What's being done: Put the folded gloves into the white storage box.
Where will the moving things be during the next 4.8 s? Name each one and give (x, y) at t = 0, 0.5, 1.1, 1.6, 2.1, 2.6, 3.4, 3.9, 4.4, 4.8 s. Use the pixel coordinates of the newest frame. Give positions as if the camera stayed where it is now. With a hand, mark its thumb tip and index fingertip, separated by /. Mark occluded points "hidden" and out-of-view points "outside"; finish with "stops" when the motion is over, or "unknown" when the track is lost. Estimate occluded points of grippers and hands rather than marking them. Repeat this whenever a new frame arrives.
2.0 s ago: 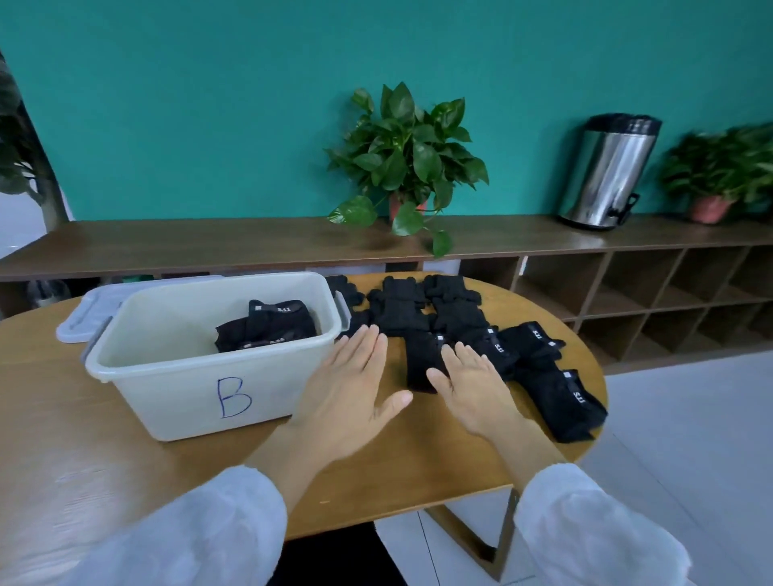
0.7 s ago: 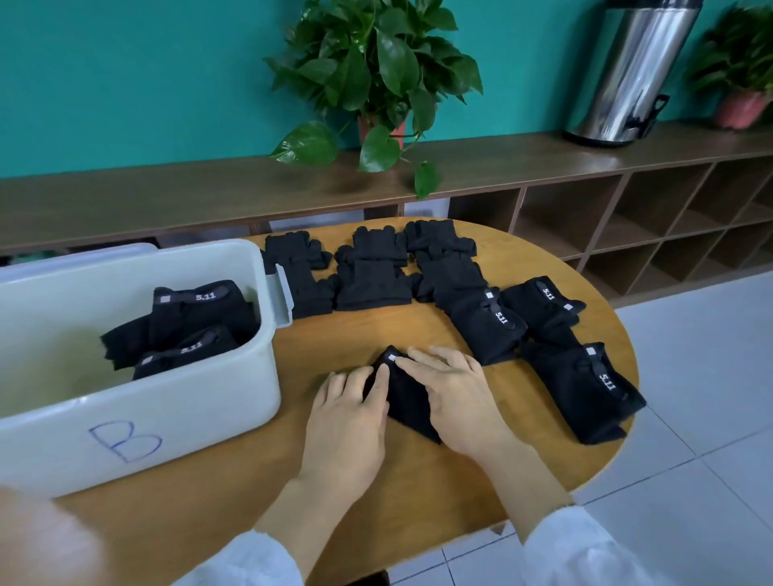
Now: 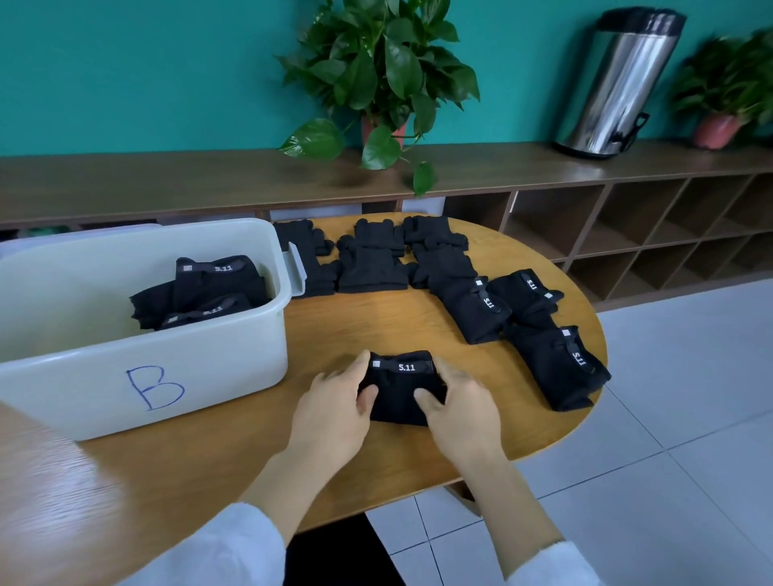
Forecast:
folded black 5.11 gloves: (402, 387) (396, 394) (409, 313) (204, 279) (217, 305) (223, 309) (215, 300) stops
folded black 5.11 gloves: (562, 365) (562, 365) (562, 365) (562, 365) (562, 365) (562, 365) (562, 365) (541, 369) (524, 388) (468, 395)
left hand: (372, 376)/(366, 334) (363, 390)/(365, 342) (356, 292)/(356, 226) (143, 274)/(160, 234) (170, 310)/(186, 270) (157, 302)/(187, 284) (447, 349)/(449, 304) (555, 358)/(563, 323) (534, 382)/(541, 344) (472, 397)/(475, 355)
right hand: (419, 384)/(432, 349) (419, 397)/(427, 356) (417, 318)/(441, 264) (234, 266)/(222, 233) (244, 285)/(241, 270) (258, 285)/(255, 295) (460, 338)/(466, 314) (546, 370)/(551, 337) (546, 389)/(535, 359) (480, 409)/(473, 370)

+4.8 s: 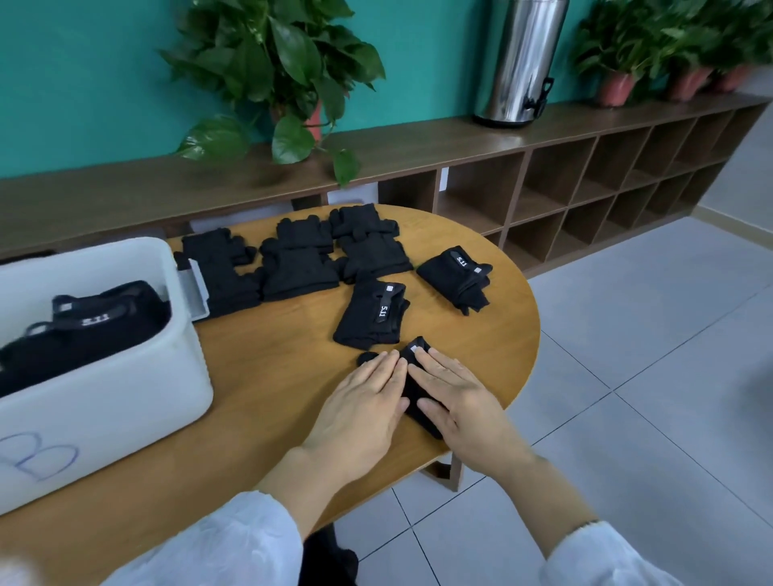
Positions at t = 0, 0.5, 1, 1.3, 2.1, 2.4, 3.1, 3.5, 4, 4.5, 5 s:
folded black 5.11 gloves: (411, 384) (312, 416) (318, 408) (312, 407) (343, 350) (243, 260) (92, 280) (96, 296) (90, 297) (87, 301) (69, 298)
left hand: (407, 389)/(407, 345) (286, 448)/(287, 424) (273, 413)/(278, 370) (268, 424)/(273, 373) (280, 366)/(284, 308) (153, 268)/(148, 198) (6, 289)/(1, 240) (19, 314)/(19, 264) outside/(10, 271) (46, 318)/(47, 276) (7, 304)/(15, 267)
right hand: (419, 399)/(408, 360) (318, 430)/(296, 395) (330, 418)/(339, 366) (333, 413)/(329, 358) (357, 364)/(359, 308) (256, 257)/(251, 194) (110, 258)/(79, 213) (123, 273)/(84, 235) (121, 277)/(102, 265) (61, 307)/(94, 276) (62, 300)/(87, 309)

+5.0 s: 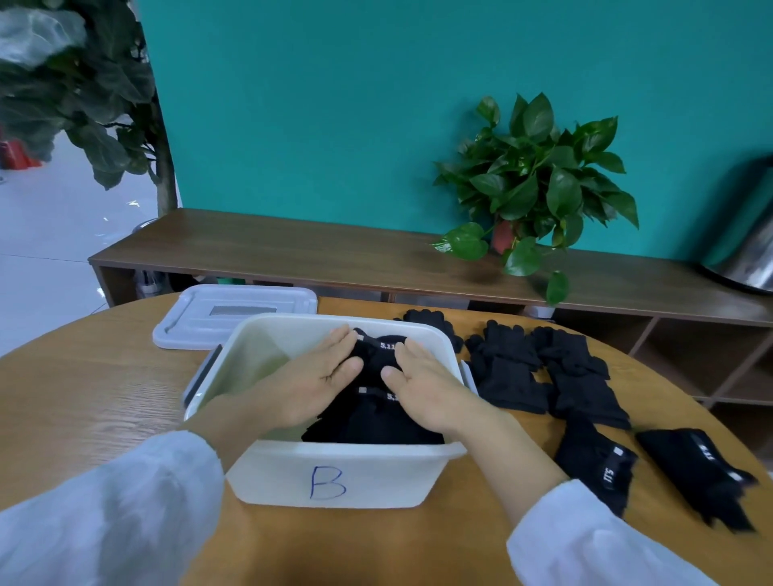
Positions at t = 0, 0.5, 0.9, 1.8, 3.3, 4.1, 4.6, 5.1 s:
folded black 5.11 gloves: (595, 464) (595, 464) (628, 491) (574, 525) outside outside (433, 390) (388, 404)
folded black 5.11 gloves: (697, 471) (697, 471) (697, 471) (640, 489) (524, 540) stops
left hand: (359, 360)/(358, 326) (537, 409)/(536, 359) (631, 474)/(652, 439) (599, 508)/(592, 463) outside/(441, 513) (434, 575)/(443, 497) (382, 376)/(386, 312) (350, 403)/(359, 352)
right hand: (387, 368)/(393, 378) (554, 437)/(559, 395) (676, 481)/(682, 451) (652, 506)/(637, 471) outside/(524, 541) outside/(531, 527) (465, 386)/(453, 339) (428, 402)/(413, 351)

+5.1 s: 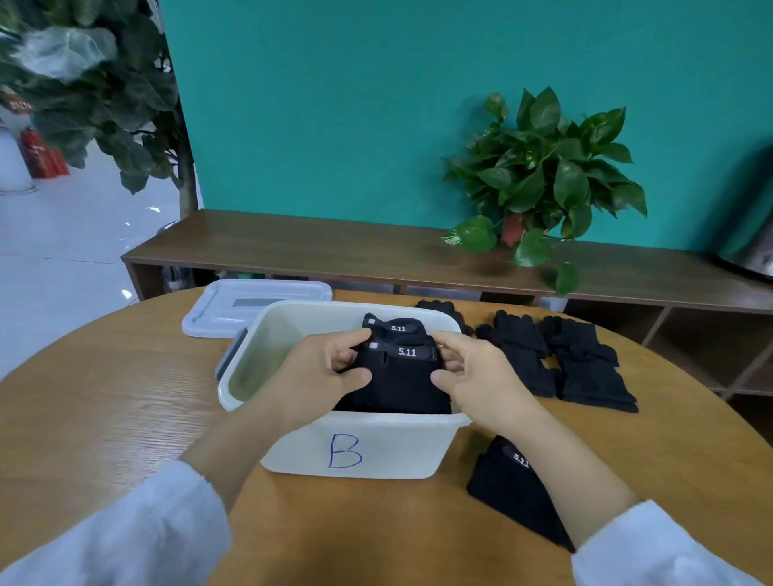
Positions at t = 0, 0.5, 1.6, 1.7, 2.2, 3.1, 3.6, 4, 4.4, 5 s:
folded black 5.11 gloves: (517, 486) (517, 486) (517, 486) (517, 486) (529, 485) (489, 568) (482, 573) (486, 574) (554, 549) (398, 294)
left hand: (364, 375)/(371, 330) (363, 357)/(379, 325) (408, 393)/(403, 358) (428, 420)/(419, 386) (525, 521)/(515, 481) (456, 568)/(450, 514) (451, 550)/(443, 477) (445, 551)/(451, 482) (489, 503)/(511, 432) (368, 300)/(375, 253)
right hand: (434, 375)/(421, 330) (425, 368)/(413, 334) (444, 391)/(436, 374) (470, 408)/(462, 390) (541, 497)/(535, 454) (501, 571)/(493, 505) (491, 552)/(486, 483) (499, 562)/(485, 494) (551, 522)/(540, 450) (416, 308)/(411, 265)

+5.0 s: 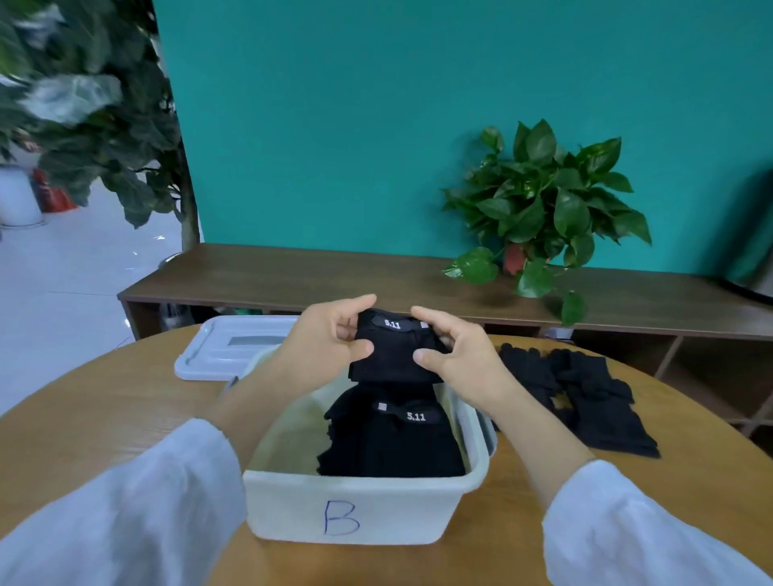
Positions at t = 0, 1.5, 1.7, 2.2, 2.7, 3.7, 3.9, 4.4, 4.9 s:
folded black 5.11 gloves: (395, 347) (392, 390) (390, 390) (394, 396) (394, 396) (344, 358) stops
white storage box marked B: (350, 453) (350, 453) (350, 453) (350, 453) (350, 453) (345, 453) (319, 451) (290, 426) (288, 424)
left hand: (364, 348)/(372, 296) (386, 437)/(377, 373) (395, 439)/(378, 378) (401, 450)/(384, 389) (403, 448)/(385, 389) (371, 497)/(350, 394) (340, 494)/(321, 390) (309, 463)/(292, 371) (453, 486)/(422, 384)
right hand: (416, 355)/(410, 308) (380, 404)/(402, 367) (383, 407)/(401, 369) (386, 413)/(404, 377) (386, 410)/(406, 378) (446, 413)/(460, 428) (419, 405)/(433, 421) (385, 388)/(397, 393) (496, 438)/(504, 406)

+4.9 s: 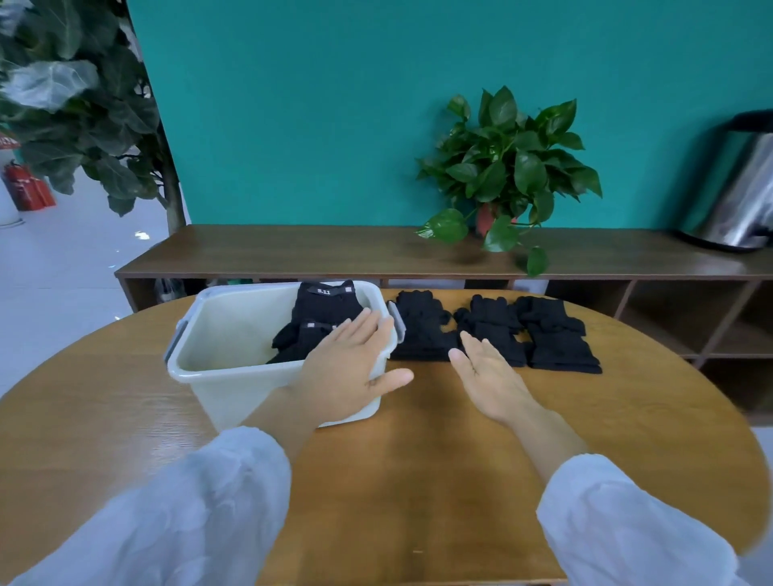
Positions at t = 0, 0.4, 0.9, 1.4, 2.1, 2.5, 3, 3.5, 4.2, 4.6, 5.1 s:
plain black folded gloves: (425, 341) (425, 341) (425, 335) (422, 342) (435, 419) (423, 462) (425, 478) (430, 489) (438, 492) (434, 496) (436, 443)
plain black folded gloves: (499, 346) (499, 346) (497, 335) (494, 343) (527, 428) (528, 472) (502, 473) stops
left hand: (411, 370)/(391, 310) (491, 382)/(470, 332) (463, 343)/(445, 314) (458, 354)/(444, 332) (488, 449)/(466, 405) (475, 512)/(455, 484) (396, 445)/(373, 426) (402, 466)/(391, 482) (397, 471)/(392, 441) (401, 475)/(397, 452) (386, 429)/(359, 385)
right hand: (453, 350)/(463, 330) (505, 376)/(516, 347) (474, 339)/(483, 316) (471, 357)/(475, 335) (500, 445)/(502, 407) (517, 501)/(510, 445) (450, 461)/(449, 406) (402, 478)/(385, 412) (401, 488)/(393, 461) (399, 486)/(395, 466) (413, 431)/(409, 412)

